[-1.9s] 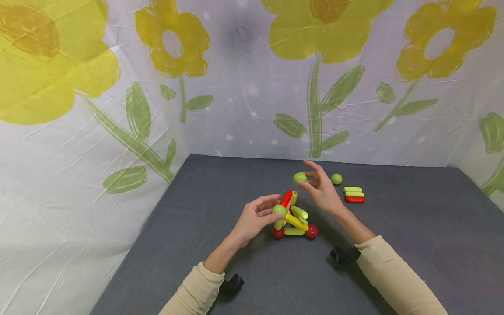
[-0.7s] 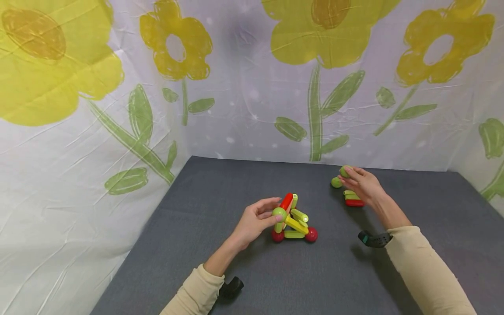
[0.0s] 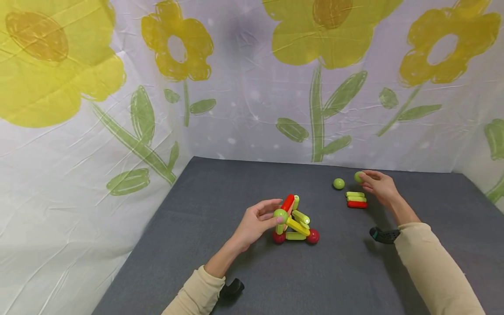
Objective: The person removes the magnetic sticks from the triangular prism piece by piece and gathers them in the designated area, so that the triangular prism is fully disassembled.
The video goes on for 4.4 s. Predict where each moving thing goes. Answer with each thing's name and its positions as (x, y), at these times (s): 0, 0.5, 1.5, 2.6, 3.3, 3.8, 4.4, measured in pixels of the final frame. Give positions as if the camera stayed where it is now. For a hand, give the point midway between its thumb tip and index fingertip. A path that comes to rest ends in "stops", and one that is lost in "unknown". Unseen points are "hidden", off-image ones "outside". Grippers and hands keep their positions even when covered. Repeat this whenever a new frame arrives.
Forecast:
green magnetic ball: (359, 178) (357, 183) (351, 183) stops
right hand: (353, 172) (350, 177) (345, 177) (345, 178) (345, 178) (345, 179) (351, 173)

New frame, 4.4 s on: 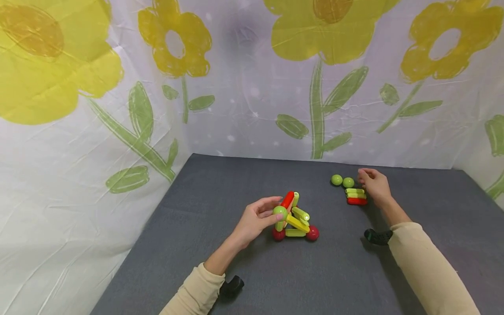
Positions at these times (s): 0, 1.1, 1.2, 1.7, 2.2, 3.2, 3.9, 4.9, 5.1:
long lime-green magnetic stick: (301, 213) (301, 213) (301, 213) (301, 213) (302, 214) (311, 204) (312, 199) (323, 200) (330, 199)
right hand: (351, 170) (313, 191) (309, 194) (299, 206) (294, 212) (307, 199) (299, 197) (315, 194) (323, 194)

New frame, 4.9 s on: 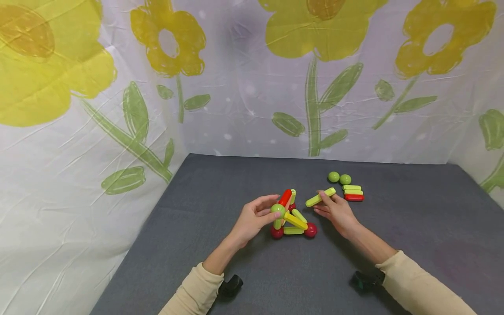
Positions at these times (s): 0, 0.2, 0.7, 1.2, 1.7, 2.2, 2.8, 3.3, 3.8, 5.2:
long lime-green magnetic stick: (320, 197) (327, 196) (343, 201) (355, 202) stops
right hand: (312, 191) (320, 192) (339, 194) (351, 199) (354, 200) (357, 200) (356, 198) (344, 197) (312, 198) (280, 194)

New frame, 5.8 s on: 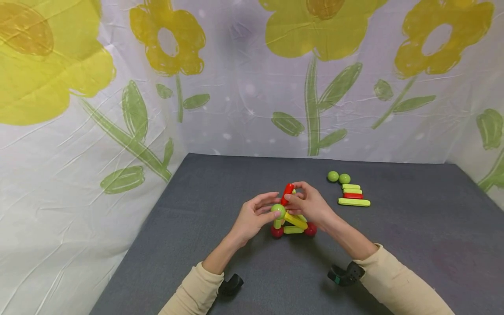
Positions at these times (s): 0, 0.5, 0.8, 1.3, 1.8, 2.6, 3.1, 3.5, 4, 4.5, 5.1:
short red magnetic stick: (287, 193) (306, 191) (322, 197) (341, 207) (352, 213) (357, 208) stops
right hand: (281, 191) (299, 189) (315, 192) (334, 201) (345, 209) (350, 207) (358, 205) (356, 203) (331, 195) (306, 193) (286, 194)

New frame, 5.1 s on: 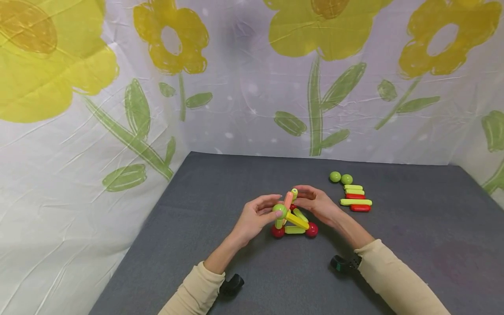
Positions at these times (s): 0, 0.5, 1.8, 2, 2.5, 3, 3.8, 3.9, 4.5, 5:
short lime-green magnetic stick: (295, 194) (293, 194) (326, 194) (332, 196) (345, 203) (354, 212) (362, 214) stops
right hand: (288, 194) (283, 197) (319, 189) (325, 192) (339, 199) (349, 209) (357, 212) stops

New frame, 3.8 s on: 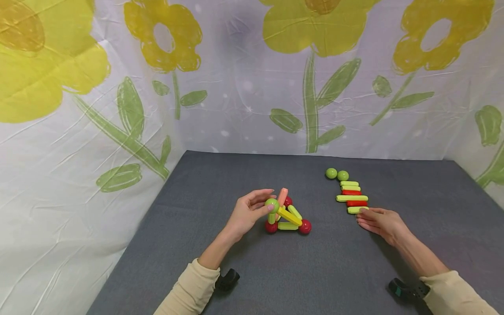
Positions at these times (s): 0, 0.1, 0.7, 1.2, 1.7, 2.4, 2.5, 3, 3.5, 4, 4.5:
right hand: (353, 208) (353, 209) (358, 208) (356, 208) (360, 205) (324, 202) (317, 205) (289, 214) (282, 220) stops

